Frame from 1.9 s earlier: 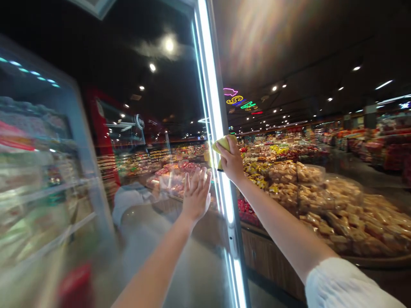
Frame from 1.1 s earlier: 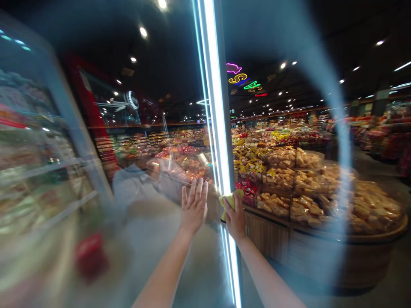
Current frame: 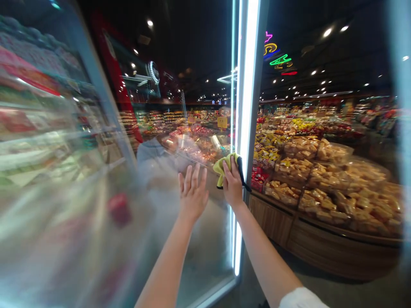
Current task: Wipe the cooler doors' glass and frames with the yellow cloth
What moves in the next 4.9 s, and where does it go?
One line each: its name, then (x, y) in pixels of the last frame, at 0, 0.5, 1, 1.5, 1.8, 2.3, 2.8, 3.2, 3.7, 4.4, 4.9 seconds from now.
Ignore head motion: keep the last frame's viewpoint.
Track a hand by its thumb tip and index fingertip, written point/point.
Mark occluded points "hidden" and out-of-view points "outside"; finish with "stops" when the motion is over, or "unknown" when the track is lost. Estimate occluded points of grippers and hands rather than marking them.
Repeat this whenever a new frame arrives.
yellow cloth with black trim: (227, 168) (219, 158) (218, 145) (217, 141) (184, 143) (171, 148) (150, 155) (148, 142) (139, 145) (86, 175) (46, 177)
left hand: (207, 190)/(206, 170) (198, 192)/(197, 172) (186, 192)/(185, 173) (167, 184)/(163, 163) (155, 183)/(147, 160) (132, 189)/(119, 164) (116, 195)/(104, 170) (105, 199)/(88, 173) (90, 206)/(69, 181) (44, 227)/(14, 200) (17, 240)/outside
right hand: (226, 172)/(223, 157) (218, 162)/(211, 149) (213, 153)/(206, 140) (205, 149)/(200, 136) (177, 154)/(169, 139) (166, 158)/(156, 143) (146, 167)/(130, 155) (135, 154)/(125, 136) (126, 159)/(117, 142) (87, 191)/(52, 183) (45, 198)/outside

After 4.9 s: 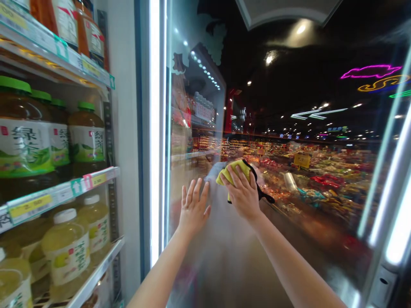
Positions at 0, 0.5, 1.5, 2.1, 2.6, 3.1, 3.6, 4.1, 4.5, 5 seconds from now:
yellow cloth with black trim: (236, 175) (226, 173) (196, 173) (187, 183) (180, 187) (177, 195) (183, 198) (203, 197) (215, 191) (235, 199)
left hand: (208, 205)/(208, 184) (205, 204)/(203, 184) (182, 207)/(177, 188) (173, 214)/(169, 192) (167, 217)/(164, 196) (163, 225)/(157, 204) (162, 231)/(158, 210) (171, 229)/(164, 209) (181, 226)/(175, 206) (196, 222)/(190, 201)
right hand: (230, 187)/(222, 175) (221, 185)/(211, 174) (191, 184)/(183, 175) (181, 193)/(171, 186) (171, 198)/(166, 194) (166, 211)/(160, 203) (173, 211)/(166, 202) (193, 207)/(186, 194) (203, 202)/(198, 189) (224, 208)/(220, 193)

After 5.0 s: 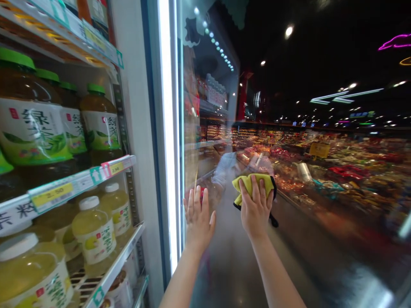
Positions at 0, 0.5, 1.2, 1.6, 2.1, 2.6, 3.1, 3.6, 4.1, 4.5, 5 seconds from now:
yellow cloth with black trim: (254, 188) (274, 192) (287, 210) (318, 210) (335, 217) (363, 224) (383, 230) (398, 237) (390, 244) (384, 224) (360, 222)
left hand: (212, 210)/(206, 190) (227, 207)/(223, 188) (246, 213)/(245, 191) (261, 215)/(263, 193) (282, 219)/(285, 197) (300, 224)/(305, 203) (322, 230)/(332, 210) (340, 239)/(355, 218) (349, 244)/(364, 223) (339, 241)/(352, 220) (312, 237)/(321, 217)
right hand: (241, 197)/(238, 182) (260, 201)/(257, 185) (278, 215)/(275, 198) (304, 213)/(306, 197) (320, 221)/(319, 203) (347, 225)/(348, 207) (369, 231)/(374, 213) (386, 238)/(385, 219) (380, 248)/(380, 230) (365, 229)/(371, 212) (344, 228)/(351, 212)

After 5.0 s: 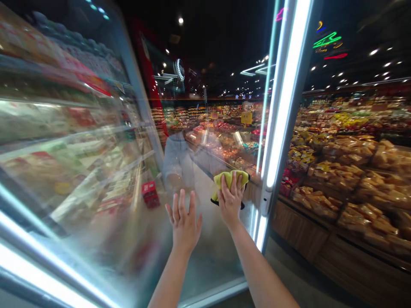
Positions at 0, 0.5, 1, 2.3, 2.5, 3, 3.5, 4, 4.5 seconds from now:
yellow cloth with black trim: (230, 183) (210, 187) (200, 194) (162, 218) (152, 207) (129, 216) (110, 222) (116, 225) (80, 241)
left hand: (199, 211)/(193, 194) (181, 218)/(173, 200) (162, 227)/(151, 208) (119, 250)/(109, 227) (112, 256)/(101, 232) (96, 266)/(81, 243) (125, 233)/(120, 215) (135, 234)/(127, 221) (112, 240)/(95, 229)
right hand: (222, 192)/(223, 178) (204, 197)/(200, 183) (194, 202)/(189, 188) (159, 226)/(147, 215) (144, 220)/(137, 203) (119, 231)/(113, 212) (126, 226)/(129, 203) (137, 236)/(138, 224) (135, 240)/(132, 230)

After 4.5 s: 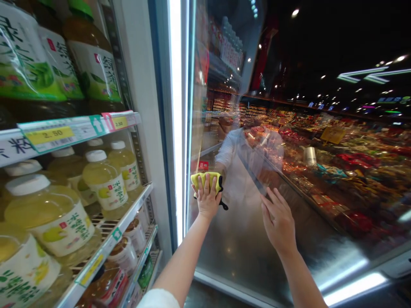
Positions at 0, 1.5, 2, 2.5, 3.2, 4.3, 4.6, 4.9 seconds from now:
yellow cloth with black trim: (207, 182) (194, 198) (200, 199) (218, 197) (260, 204) (280, 216) (292, 213) (282, 216)
left hand: (221, 192)/(219, 179) (204, 201)/(193, 190) (212, 203)/(205, 190) (228, 205)/(227, 192) (264, 215)/(271, 203) (284, 225)/(295, 215) (297, 225)/(304, 211) (287, 226)/(297, 216)
right hand: (264, 205)/(258, 195) (240, 225)/(233, 217) (252, 228)/(243, 219) (273, 235)/(263, 225) (309, 242)/(294, 227) (330, 247)/(316, 241) (332, 247)/(320, 242) (337, 248)/(324, 244)

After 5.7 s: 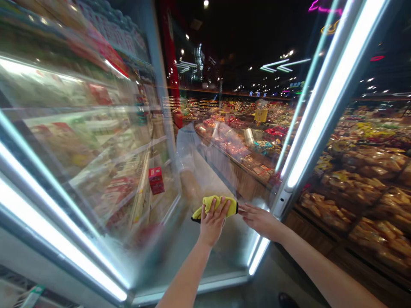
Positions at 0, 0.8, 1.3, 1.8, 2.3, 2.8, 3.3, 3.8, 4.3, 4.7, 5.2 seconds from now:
yellow cloth with black trim: (216, 208) (219, 211) (213, 212) (228, 212) (229, 205) (251, 186) (261, 190) (260, 196) (256, 203) (286, 196) (282, 202)
left hand: (220, 215)/(228, 204) (222, 217)/(232, 208) (219, 218)/(230, 212) (235, 217)/(242, 209) (239, 211)/(247, 201) (259, 197)/(268, 191) (269, 199)/(278, 191) (270, 203)/(278, 195) (263, 207)/(274, 202) (286, 202)/(301, 195) (291, 213)/(298, 203)
right hand: (245, 220)/(239, 221) (248, 221)/(244, 221) (249, 224)/(245, 224) (251, 227)/(249, 226) (257, 225)/(251, 221) (268, 217)/(265, 215) (270, 213)/(267, 210) (283, 213)/(276, 204) (277, 208)/(281, 199) (286, 209)/(289, 200) (295, 218)/(303, 215)

